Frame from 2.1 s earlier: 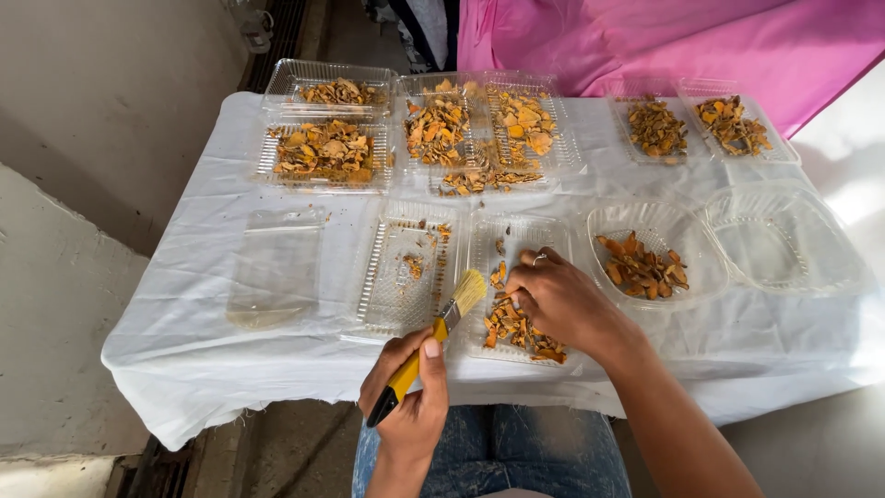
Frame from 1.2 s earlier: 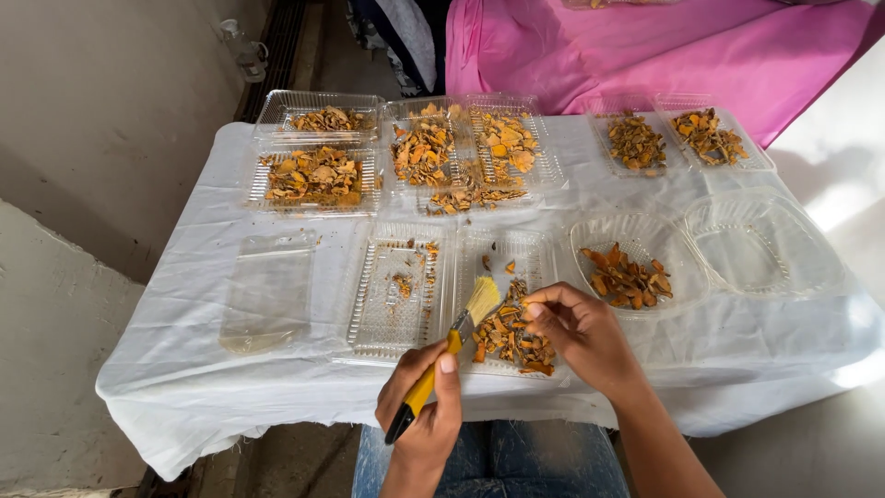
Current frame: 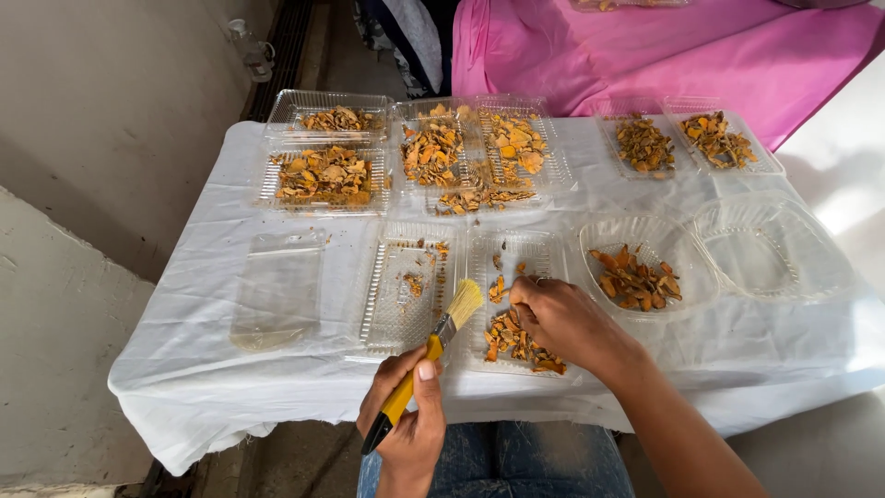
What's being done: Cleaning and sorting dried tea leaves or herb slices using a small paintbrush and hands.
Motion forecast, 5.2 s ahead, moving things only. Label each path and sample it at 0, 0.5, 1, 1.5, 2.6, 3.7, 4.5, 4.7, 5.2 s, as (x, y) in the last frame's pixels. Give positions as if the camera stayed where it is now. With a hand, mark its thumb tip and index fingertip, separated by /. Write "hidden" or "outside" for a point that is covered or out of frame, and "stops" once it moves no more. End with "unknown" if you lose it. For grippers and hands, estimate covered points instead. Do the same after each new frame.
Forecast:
yellow-handled paintbrush: (426, 360) (465, 368) (445, 356) (444, 360) (440, 358) (476, 375) (445, 358) (433, 364) (435, 367)
dried orange herb slice: (506, 292) (524, 296) (729, 235) hidden hidden hidden hidden hidden hidden
left hand: (428, 368)/(424, 351) (469, 379)/(469, 368) (449, 367)/(444, 348) (445, 368)/(439, 350) (447, 365)/(443, 350) (478, 388)/(474, 375) (450, 368)/(441, 350) (438, 373)/(430, 354) (442, 377)/(434, 356)
right hand: (520, 312)/(527, 315) (532, 305)/(550, 303) (718, 244)/(748, 243) (521, 328)/(514, 319) (638, 291)/(638, 280) (530, 309)/(522, 299) (595, 290)/(592, 276) (508, 343)/(505, 333) (512, 322)/(508, 319)

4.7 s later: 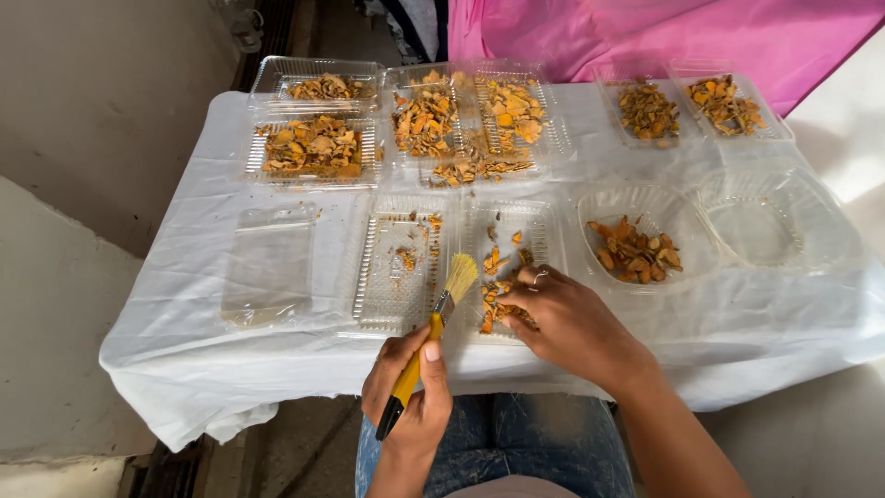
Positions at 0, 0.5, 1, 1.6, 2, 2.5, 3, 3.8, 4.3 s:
yellow-handled paintbrush: (429, 340) (432, 344) (455, 342) (444, 331) (445, 333) (446, 340) (462, 340) (444, 337) (439, 336)
dried orange herb slice: hidden (501, 288) (533, 272) (657, 242) hidden hidden hidden hidden hidden
dried orange herb slice: hidden hidden hidden hidden hidden (533, 280) (558, 270) hidden hidden
left hand: (434, 349)/(426, 330) (438, 353)/(430, 333) (460, 354)/(460, 334) (446, 341)/(439, 322) (449, 342)/(443, 323) (450, 352)/(447, 335) (469, 343)/(466, 331) (449, 345)/(442, 326) (444, 345)/(438, 326)
right hand: (506, 319)/(503, 309) (510, 298)/(506, 294) (543, 280)/(536, 264) (686, 243)/(671, 233) (560, 315)/(554, 313) (543, 286)/(533, 281) (571, 274)/(565, 270) (540, 307)/(554, 325) (534, 299)/(537, 309)

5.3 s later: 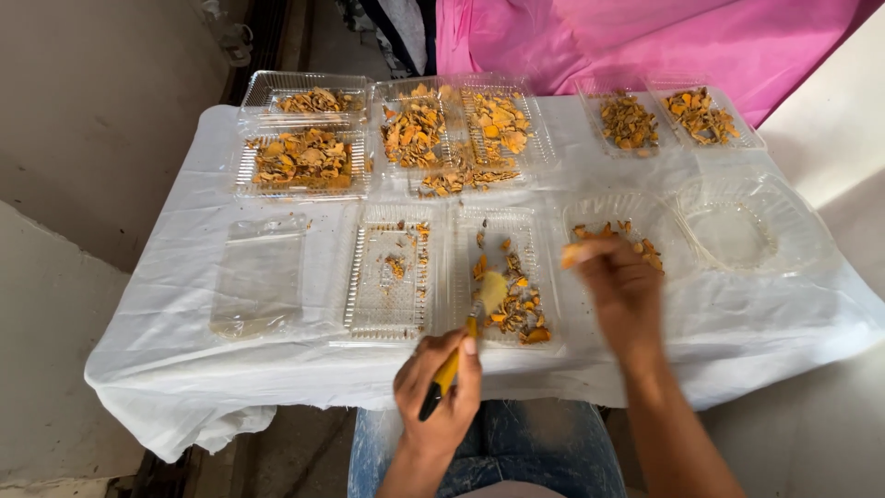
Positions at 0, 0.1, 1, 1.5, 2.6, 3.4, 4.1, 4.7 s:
yellow-handled paintbrush: (463, 343) (448, 338) (433, 343) (463, 356) (422, 336) (472, 363) (416, 345) (430, 347)
dried orange herb slice: (570, 255) (646, 221) hidden hidden hidden hidden hidden hidden
dried orange herb slice: (536, 335) (536, 335) (525, 300) (518, 282) hidden hidden hidden hidden
left hand: (470, 345)/(468, 337) (454, 345)/(452, 334) (435, 350)/(430, 335) (470, 363)/(466, 349) (428, 344)/(421, 328) (475, 371)/(474, 356) (421, 356)/(415, 336) (436, 357)/(429, 338)
right hand: (584, 253)/(575, 252) (646, 236)/(636, 233) (540, 322)/(545, 325) (525, 295)/(523, 285) (519, 312)/(511, 315) (543, 295)/(538, 281) (511, 278)/(493, 255) (515, 293)/(511, 287)

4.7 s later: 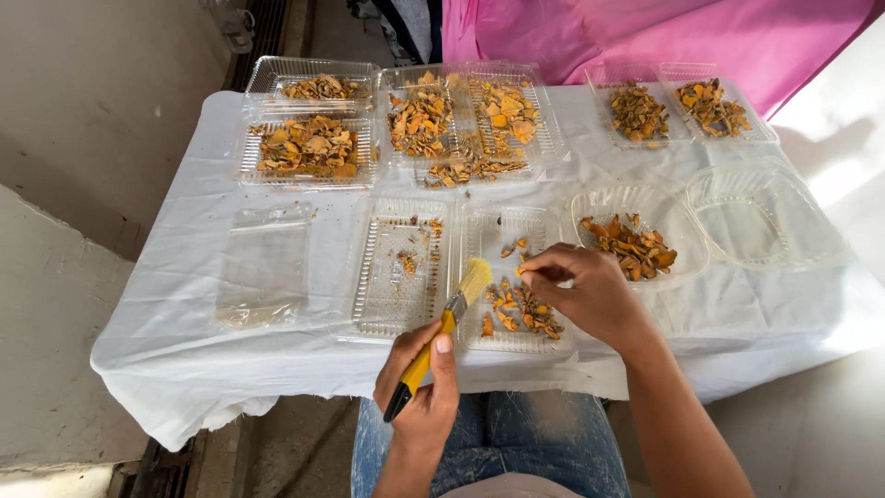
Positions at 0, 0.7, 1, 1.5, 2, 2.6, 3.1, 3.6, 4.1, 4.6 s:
yellow-handled paintbrush: (440, 335) (469, 322) (451, 320) (443, 323) (454, 343) (490, 341) (428, 321) (417, 323) (442, 333) (453, 331)
dried orange herb slice: (521, 273) (542, 260) (633, 217) hidden hidden hidden hidden hidden hidden hidden
dried orange herb slice: hidden hidden hidden (502, 326) (521, 271) (547, 260) hidden hidden hidden hidden
dried orange herb slice: hidden hidden hidden hidden hidden hidden hidden hidden (513, 279) (551, 264)
left hand: (446, 344)/(438, 326) (478, 330)/(471, 314) (458, 332)/(449, 312) (450, 333)/(442, 315) (457, 359)/(451, 339) (491, 353)/(486, 336) (434, 331)/(427, 313) (420, 331)/(415, 315) (446, 346)/(444, 328) (462, 341)/(462, 326)
right hand: (524, 281)/(519, 275) (550, 267)/(548, 254) (644, 235)/(636, 221) (515, 333)/(509, 335) (524, 289)/(520, 285) (548, 276)/(541, 271) (614, 245)/(612, 229) (502, 312)/(500, 299) (520, 287)/(514, 274) (564, 273)/(559, 257)

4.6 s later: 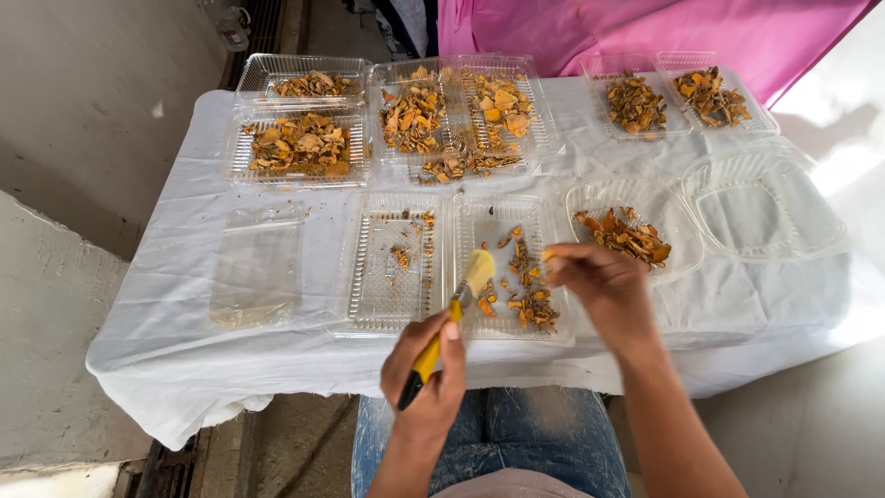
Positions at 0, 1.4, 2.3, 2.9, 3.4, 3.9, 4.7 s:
yellow-handled paintbrush: (447, 324) (479, 329) (444, 314) (439, 312) (476, 326) (454, 316) (434, 310)
dried orange herb slice: hidden hidden hidden hidden (538, 260) (573, 243) hidden
left hand: (456, 334)/(456, 319) (479, 343)/(476, 329) (450, 321)/(443, 305) (444, 317)/(441, 304) (473, 342)/(469, 324) (460, 328)/(456, 312) (438, 318)/(431, 302)
right hand: (560, 264)/(556, 249) (544, 271)/(535, 254) (575, 258)/(573, 244) (522, 301)/(524, 305) (541, 267)/(531, 259) (581, 245)/(575, 242) (499, 301)/(509, 290)

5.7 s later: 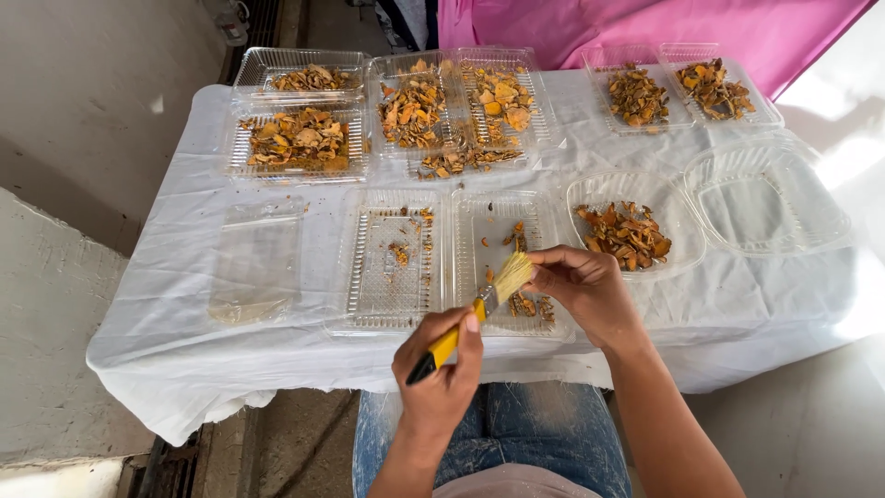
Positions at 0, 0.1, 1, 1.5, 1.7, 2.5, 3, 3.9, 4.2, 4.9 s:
yellow-handled paintbrush: (472, 318) (453, 322) (432, 317) (424, 316) (424, 317) (425, 317) (470, 330) (433, 309) stops
dried orange herb slice: hidden hidden hidden hidden hidden (513, 285) (534, 261) hidden hidden hidden
left hand: (471, 328)/(470, 318) (464, 329)/(465, 320) (435, 321)/(433, 310) (428, 322)/(423, 308) (426, 322)/(422, 310) (427, 322)/(423, 310) (471, 336)/(469, 323) (436, 317)/(430, 302) stops
right hand: (527, 279)/(521, 261) (527, 277)/(520, 259) (636, 220)/(631, 209) (514, 315)/(519, 279) (517, 310)/(524, 289) (525, 294)/(527, 295) (535, 265)/(535, 266) (558, 230)/(532, 205) (532, 267)/(506, 265) (522, 295)/(513, 289)

